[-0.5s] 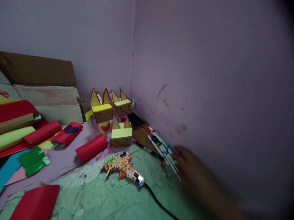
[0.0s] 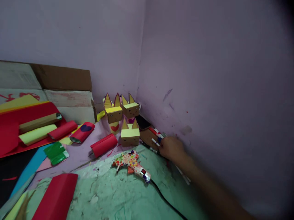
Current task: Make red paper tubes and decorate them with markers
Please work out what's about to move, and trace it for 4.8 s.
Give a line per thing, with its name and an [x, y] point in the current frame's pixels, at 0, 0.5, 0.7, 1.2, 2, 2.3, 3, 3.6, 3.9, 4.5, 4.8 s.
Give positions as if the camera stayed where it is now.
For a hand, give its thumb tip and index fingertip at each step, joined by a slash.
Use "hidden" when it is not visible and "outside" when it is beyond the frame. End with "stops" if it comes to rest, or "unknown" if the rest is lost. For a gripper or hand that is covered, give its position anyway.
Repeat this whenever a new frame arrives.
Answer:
slim dual-tip purple marker: [169, 155] outside outside [154, 211] outside [105, 219] [121, 208] [110, 212] [110, 207] [109, 206] [116, 195]
large red paper tube: [56, 199] [56, 199] [56, 199] [56, 199] [58, 205] [48, 208] outside outside outside outside outside
right hand: [161, 146]/[162, 147] outside outside [145, 218]/outside outside [92, 211]/[102, 190] outside/[98, 203] [90, 212]/[85, 219] [88, 209]/[83, 214] [88, 209]/[85, 211] [94, 198]/[98, 197]

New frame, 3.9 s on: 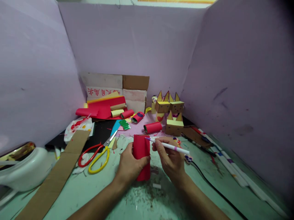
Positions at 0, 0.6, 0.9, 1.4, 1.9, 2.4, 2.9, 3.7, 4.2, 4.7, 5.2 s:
slim dual-tip purple marker: [169, 146] [168, 145] [173, 140] [177, 139] [171, 141] [165, 147] [158, 150] [156, 175] [162, 163] [159, 141] [187, 141]
large red paper tube: [142, 158] [142, 158] [138, 154] [138, 153] [138, 153] [138, 153] [138, 153] [138, 153] [138, 152] [149, 162] [146, 165]
small white marker cap: [157, 186] [157, 186] [157, 186] [147, 167] [139, 149] [143, 151] [161, 129] hidden hidden hidden hidden
left hand: [148, 156]/[141, 147] [149, 155]/[141, 146] [145, 151]/[139, 145] [157, 194]/[157, 190] [144, 150]/[141, 152] [145, 152]/[144, 153] [144, 147]/[147, 147] [115, 130]/[109, 142] [142, 151]/[132, 144] [154, 162]/[151, 149] [153, 161]/[147, 159]
right hand: [156, 142]/[154, 144] [157, 141]/[154, 143] [162, 135]/[160, 140] [164, 134]/[164, 138] [167, 136]/[164, 142] [154, 144]/[154, 151] [155, 143]/[154, 156] [147, 167]/[158, 183] [151, 151]/[156, 150] [151, 155]/[159, 135] [181, 135]/[171, 136]

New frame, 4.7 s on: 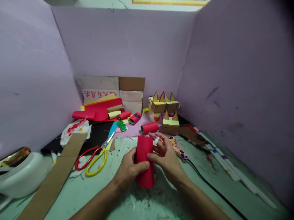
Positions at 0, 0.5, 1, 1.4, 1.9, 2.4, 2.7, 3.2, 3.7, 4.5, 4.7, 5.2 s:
slim dual-tip purple marker: [155, 141] [181, 140] [173, 154] [169, 153] [167, 153] [164, 155] [167, 153] [165, 153] [174, 147] [170, 146] [168, 146] [162, 150]
large red paper tube: [145, 162] [142, 166] [143, 168] [143, 167] [144, 168] [144, 168] [144, 168] [144, 168] [143, 166] [143, 161] stops
small white marker cap: hidden hidden hidden hidden hidden hidden hidden hidden hidden [126, 170] [128, 170] [137, 157]
left hand: [150, 162]/[147, 150] [149, 161]/[144, 160] [148, 160]/[145, 155] [150, 158]/[146, 152] [150, 159]/[148, 153] [152, 159]/[148, 153] [151, 159]/[148, 154] [151, 161]/[148, 153] [151, 160]/[145, 154] [125, 158]/[127, 155] [125, 172]/[126, 171] [140, 158]/[138, 161]
right hand: [147, 155]/[155, 135] [175, 134]/[167, 136] [156, 149]/[156, 151] [154, 148]/[150, 149] [152, 147]/[148, 149] [150, 150]/[145, 151] [152, 148]/[150, 153] [151, 148]/[147, 151] [160, 139]/[160, 135] [160, 139]/[155, 137] [158, 141]/[152, 146] [154, 145]/[151, 154]

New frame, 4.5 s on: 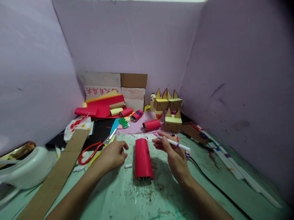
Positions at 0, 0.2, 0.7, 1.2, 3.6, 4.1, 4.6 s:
slim dual-tip purple marker: [173, 143] [171, 143] [164, 146] [163, 148] hidden hidden hidden
white marker with blue band: [225, 158] [225, 158] [225, 158] [225, 158] [225, 158] [230, 164] [196, 190]
small white marker cap: [128, 166] [130, 166] [139, 153] [140, 152] hidden hidden hidden
left hand: [126, 154]/[129, 151] [127, 168]/[128, 167] [142, 154]/[140, 157] [143, 152]/[142, 155] unknown
right hand: [163, 136]/[157, 134] [160, 137]/[154, 142] [156, 142]/[153, 151] [154, 145]/[151, 152] [237, 151]/[228, 152] [236, 171]/[238, 179] [222, 211]/[225, 217]

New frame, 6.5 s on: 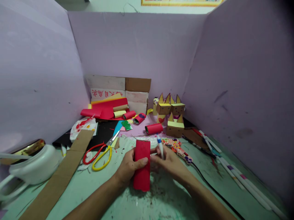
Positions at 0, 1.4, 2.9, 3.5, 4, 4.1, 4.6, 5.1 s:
white marker with blue band: [161, 149] [163, 143] [170, 150] [168, 150] [167, 151] [168, 151] [170, 149] [170, 148]
left hand: [150, 158]/[147, 152] [154, 165]/[150, 158] [151, 159]/[147, 152] [152, 159]/[147, 152] [152, 158]/[147, 152] [151, 159]/[147, 152] [151, 160]/[146, 152] [151, 157]/[146, 151]
right hand: [150, 154]/[155, 155] [153, 143]/[157, 137] [159, 146]/[157, 148] [157, 146]/[155, 148] [156, 147]/[155, 152] [158, 146]/[156, 151] [159, 144]/[156, 149] [160, 143]/[157, 148]

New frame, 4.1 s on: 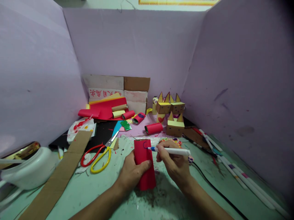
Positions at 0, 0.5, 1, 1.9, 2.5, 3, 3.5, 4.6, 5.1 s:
white marker with blue band: [169, 151] [171, 150] [171, 149] [181, 144] [169, 150] [165, 152] [170, 148] [169, 148] [165, 150]
large red paper tube: [145, 164] [145, 165] [143, 162] [144, 155] [145, 155] [145, 156] [145, 156] [141, 151] [142, 150]
left hand: [152, 160]/[147, 152] [151, 161]/[146, 153] [151, 158]/[146, 152] [154, 165]/[150, 152] [154, 166]/[149, 152] [153, 167]/[148, 152] [154, 167]/[149, 152] [149, 168]/[148, 152] [149, 169]/[149, 152]
right hand: [158, 146]/[157, 152] [159, 145]/[157, 149] [160, 143]/[158, 148] [170, 139]/[164, 138] [159, 145]/[156, 148] [156, 147]/[154, 152] [161, 143]/[157, 148] [159, 146]/[156, 148] [155, 148]/[152, 149]

